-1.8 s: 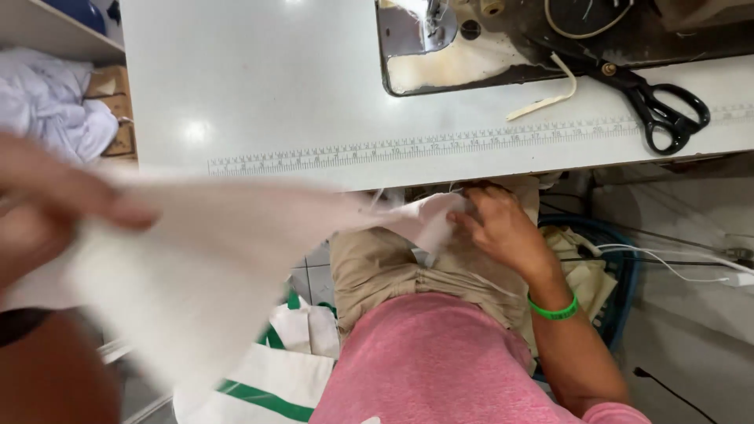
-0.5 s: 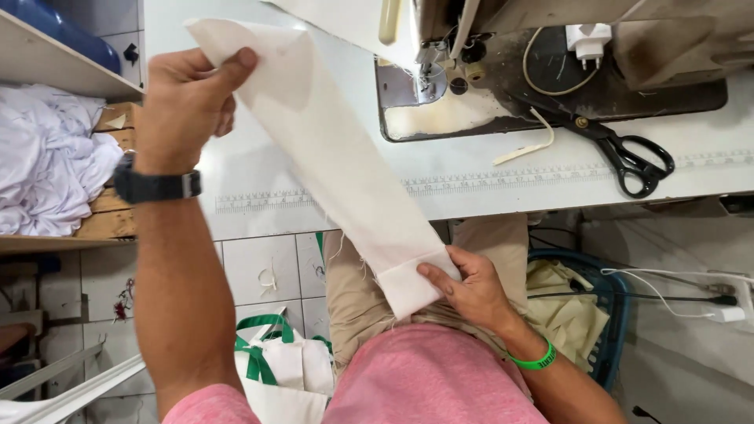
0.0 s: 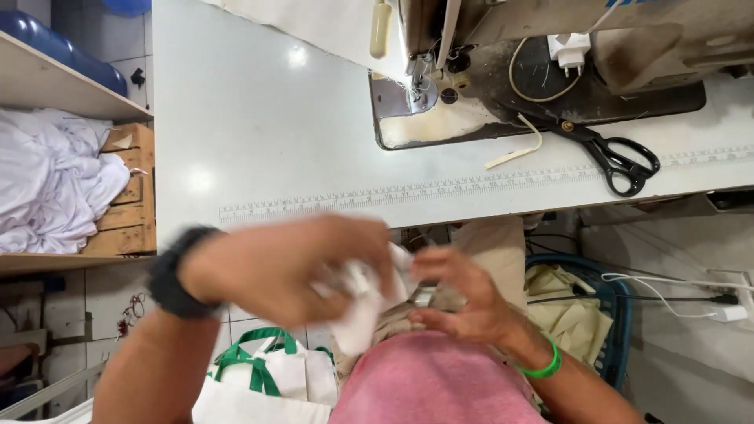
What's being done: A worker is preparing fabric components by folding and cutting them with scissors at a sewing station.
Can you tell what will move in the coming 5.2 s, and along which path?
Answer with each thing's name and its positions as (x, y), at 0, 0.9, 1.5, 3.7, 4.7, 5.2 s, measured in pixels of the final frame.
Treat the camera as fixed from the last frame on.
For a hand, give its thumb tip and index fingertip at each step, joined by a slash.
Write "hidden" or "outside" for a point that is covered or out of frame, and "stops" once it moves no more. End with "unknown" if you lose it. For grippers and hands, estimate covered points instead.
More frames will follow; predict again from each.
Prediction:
white fabric strip: (371, 294) (363, 204) (387, 212) (389, 203) (393, 152) (393, 152)
long cream fabric strip: (563, 312) (563, 312) (563, 312) (575, 336) (513, 328) (452, 266)
left hand: (338, 295)/(391, 299) (335, 90)/(324, 87) (403, 181)/(383, 139) (408, 169)/(402, 149) (445, 266)/(477, 252) (374, 274)/(367, 268)
right hand: (410, 315)/(412, 276) (411, 296)/(426, 307) (412, 299)/(405, 299) (536, 310)/(534, 322) (568, 318)/(553, 294) (480, 256)/(479, 255)

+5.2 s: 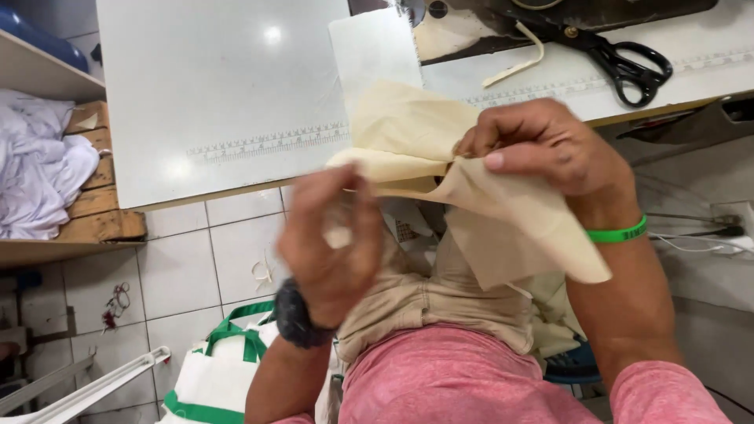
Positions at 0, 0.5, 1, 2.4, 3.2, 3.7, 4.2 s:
long cream fabric strip: (454, 177) (445, 146) (379, 133) (364, 132) (344, 64) (324, 88) (320, 95)
black tailor scissors: (595, 47) (595, 47) (663, 55) (616, 38) stops
left hand: (363, 186)/(354, 173) (388, 182)/(392, 167) (368, 151)/(362, 103) (336, 119)/(323, 24) (296, 187)/(236, 153) unknown
right hand: (485, 164)/(483, 167) (546, 62)/(543, 62) (608, 23)/outside (554, 45)/(534, 10) (553, 30)/outside (586, 37)/outside (537, 47)/(513, 17)

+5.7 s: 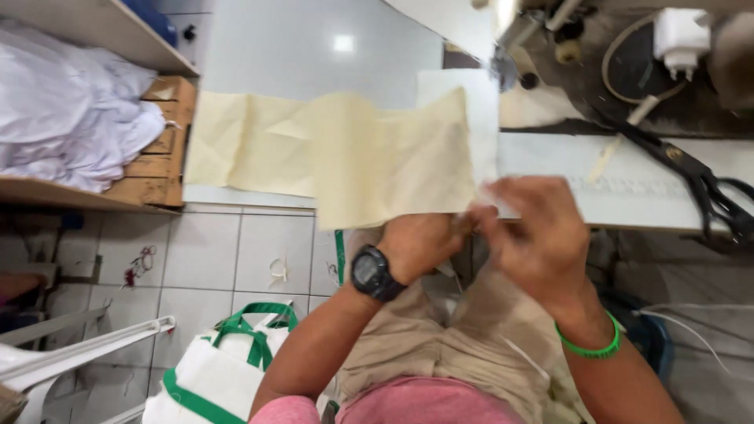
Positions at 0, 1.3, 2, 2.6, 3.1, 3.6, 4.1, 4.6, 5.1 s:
white fabric strip: (477, 118) (477, 118) (477, 118) (477, 118) (477, 118) (453, 130) (455, 164) (386, 310) (367, 329)
long cream fabric strip: (353, 159) (338, 178) (302, 158) (245, 167) (264, 155) (276, 144) (287, 146) (287, 146) (290, 177)
left hand: (471, 223)/(464, 219) (418, 73)/(411, 85) (329, 50)/(328, 64) (169, 59)/(167, 76) (381, 89)/(375, 62) (395, 145)/(388, 100) (396, 144)/(390, 100) (401, 152)/(390, 99) (421, 143)/(396, 95)
right hand: (470, 214)/(479, 203) (453, 169)/(450, 175) (373, 154)/(372, 140) (293, 151)/(290, 140) (389, 148)/(387, 145) (435, 188)/(448, 162) (453, 226)/(452, 220) (316, 384)/(301, 385) outside

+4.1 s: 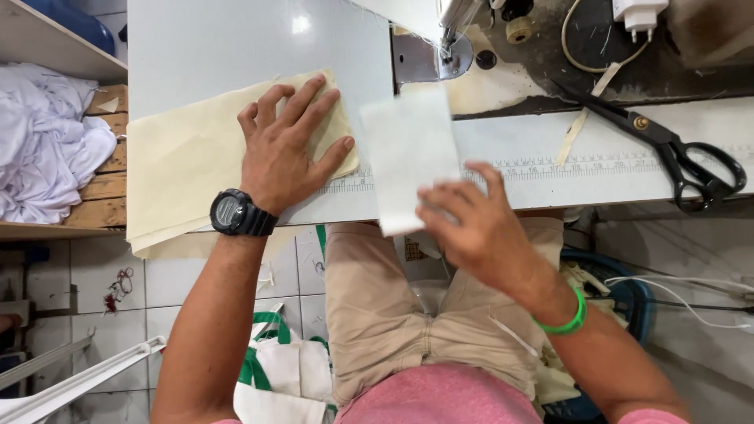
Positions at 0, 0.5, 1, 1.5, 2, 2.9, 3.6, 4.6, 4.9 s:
white fabric strip: (410, 159) (365, 309) (348, 332) stops
long cream fabric strip: (230, 159) (230, 159) (234, 193) (228, 197) (270, 197) (283, 188) stops
black tailor scissors: (660, 138) (660, 138) (660, 138) (659, 163) (508, 255) (460, 258) (464, 257) (445, 243) (448, 246)
left hand: (348, 140)/(335, 91) (354, 148)/(335, 90) (375, 136)/(340, 85) (364, 163)/(335, 102) (380, 197)/(378, 169) (376, 216)/(376, 192) (375, 217)/(376, 194) (378, 227)/(378, 204) (379, 228)/(378, 204)
right hand: (418, 224)/(415, 218) (301, 396)/(285, 401) (741, 199)/(738, 148) (677, 225)/(695, 172) (515, 318)/(528, 269) (471, 318)/(482, 278) (475, 316)/(489, 283) (456, 302)/(470, 264) (459, 305)/(475, 272)

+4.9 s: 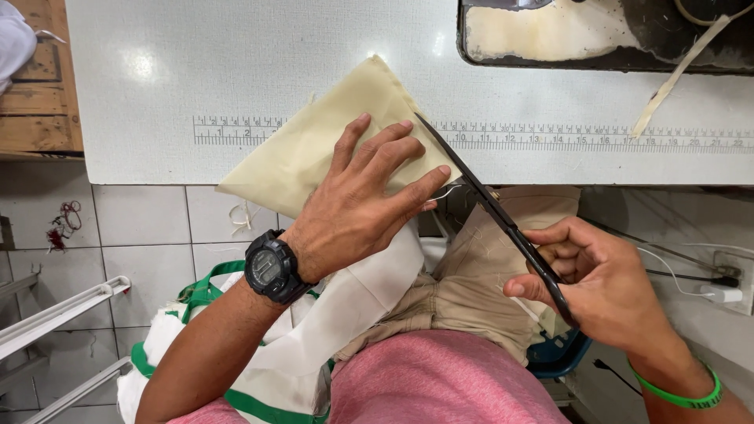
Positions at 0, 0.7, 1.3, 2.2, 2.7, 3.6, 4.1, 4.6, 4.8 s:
long cream fabric strip: (324, 147) (327, 154) (324, 154) (320, 167) (322, 168) (324, 174) (272, 139) (220, 105) (212, 88)
black tailor scissors: (504, 224) (495, 212) (494, 216) (482, 196) (483, 200) (474, 179) (709, 136) (694, 90) (698, 82)
left hand: (433, 199)/(444, 174) (434, 209)/(447, 185) (435, 209)/(447, 184) (428, 220)/(449, 197) (428, 221)/(449, 198) (428, 230)/(448, 208) unknown
right hand: (507, 288)/(524, 252) (498, 274)/(514, 237) (499, 276)/(517, 248) (482, 259)/(499, 222) (486, 261)/(506, 231) (475, 237)/(496, 205) (678, 195)/(718, 151) (704, 148)/(702, 113) (488, 225)/(493, 178)

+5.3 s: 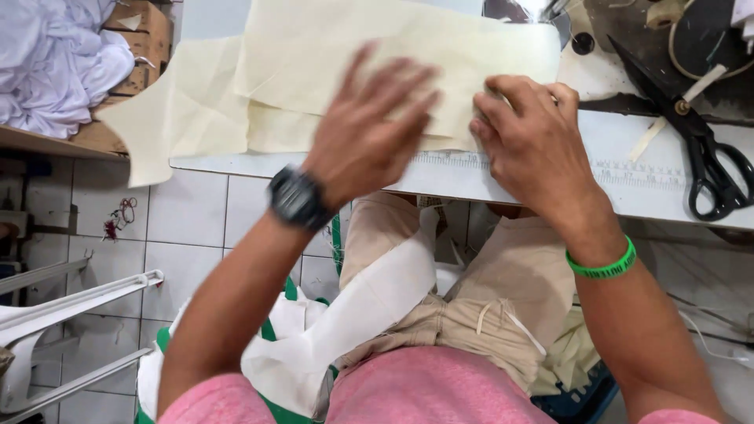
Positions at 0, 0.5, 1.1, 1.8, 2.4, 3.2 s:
long cream fabric strip: (283, 124) (353, 157) (395, 152) (398, 176) (367, 176) (340, 152)
cream fabric panel: (395, 65) (423, 83) (420, 82) (413, 96) (397, 89) (402, 57)
left hand: (413, 119)/(428, 84) (317, 86)/(300, 48) (407, 114)/(395, 72) (440, 50)/(458, 11) (344, 160)/(314, 129) (282, 142)/(219, 106)
right hand: (480, 121)/(480, 101) (503, 143)/(504, 122) (549, 121)/(556, 117) (564, 111)/(559, 103) (476, 123)/(468, 92) (448, 207)/(480, 140)

